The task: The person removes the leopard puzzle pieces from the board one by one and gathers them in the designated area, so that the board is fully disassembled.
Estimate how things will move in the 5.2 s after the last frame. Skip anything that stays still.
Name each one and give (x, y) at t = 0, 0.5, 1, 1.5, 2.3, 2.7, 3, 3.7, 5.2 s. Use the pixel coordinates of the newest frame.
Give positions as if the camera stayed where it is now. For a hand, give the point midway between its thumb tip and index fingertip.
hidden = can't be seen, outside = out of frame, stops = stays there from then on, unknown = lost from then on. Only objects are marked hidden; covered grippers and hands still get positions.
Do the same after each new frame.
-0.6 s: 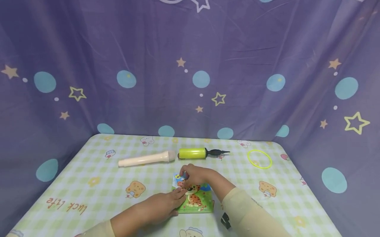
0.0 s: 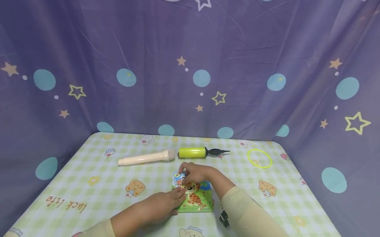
puzzle piece with sun and leopard ear: (179, 179) (179, 178) (193, 168) (214, 169) (218, 178) hidden hidden hidden hidden
left hand: (179, 206) (179, 206) (179, 206) (179, 206) (180, 204) (180, 189) (177, 182) (177, 191) unknown
right hand: (177, 178) (175, 177) (188, 165) (209, 165) (213, 174) (199, 173) (187, 176) (182, 184) (183, 180)

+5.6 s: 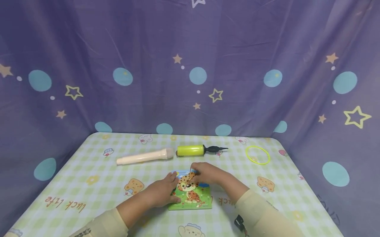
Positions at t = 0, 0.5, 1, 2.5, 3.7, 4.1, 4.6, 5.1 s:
puzzle piece with leopard forehead: (192, 175) (204, 169) (225, 173) (231, 177) stops
right hand: (187, 178) (201, 167) (221, 170) (220, 168) (188, 182) (189, 184) stops

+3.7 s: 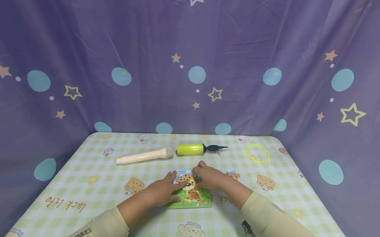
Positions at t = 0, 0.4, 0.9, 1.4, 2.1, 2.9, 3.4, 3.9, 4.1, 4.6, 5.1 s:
puzzle piece with sky and leaves: (198, 177) (199, 177) (199, 178) (199, 177) (200, 177) (217, 172) (238, 173) (246, 174) stops
right hand: (188, 181) (189, 183) (190, 183) (191, 183) (192, 181) (208, 170) (230, 170) (238, 174) (238, 174) (232, 169) (197, 178)

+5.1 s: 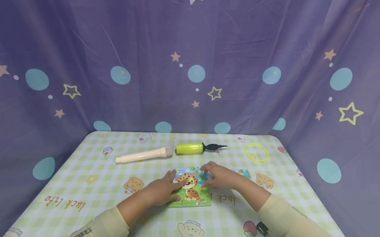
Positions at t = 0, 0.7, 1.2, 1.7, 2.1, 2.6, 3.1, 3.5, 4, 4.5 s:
puzzle piece with bush and grass: (201, 183) (200, 185) (200, 184) (201, 183) (202, 183) (202, 183) (206, 176) (220, 178) (241, 185) (247, 188)
right hand: (197, 177) (190, 189) (190, 188) (191, 184) (192, 184) (194, 188) (199, 179) (215, 177) (237, 180) (244, 182)

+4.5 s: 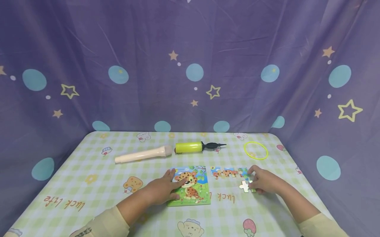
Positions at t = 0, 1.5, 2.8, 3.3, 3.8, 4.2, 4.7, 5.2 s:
puzzle piece with leopard face: (189, 183) (189, 183) (188, 184) (188, 183) (188, 182) (189, 179) (193, 179) (208, 172)
right hand: (244, 181) (224, 171) (183, 186) (183, 186) (183, 184) (183, 179) (185, 177) (203, 166)

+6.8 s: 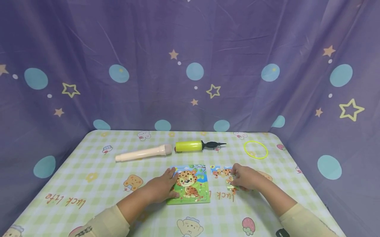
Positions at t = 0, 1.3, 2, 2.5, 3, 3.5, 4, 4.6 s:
puzzle piece with flower and leopard cheek: (179, 182) (179, 182) (179, 182) (178, 182) (179, 182) (188, 179) (211, 182) (218, 184)
left hand: (175, 184) (175, 184) (176, 206) (176, 212) stops
right hand: (227, 179) (177, 187) (177, 187) (177, 187) (176, 181) (187, 175) (208, 177) (216, 181)

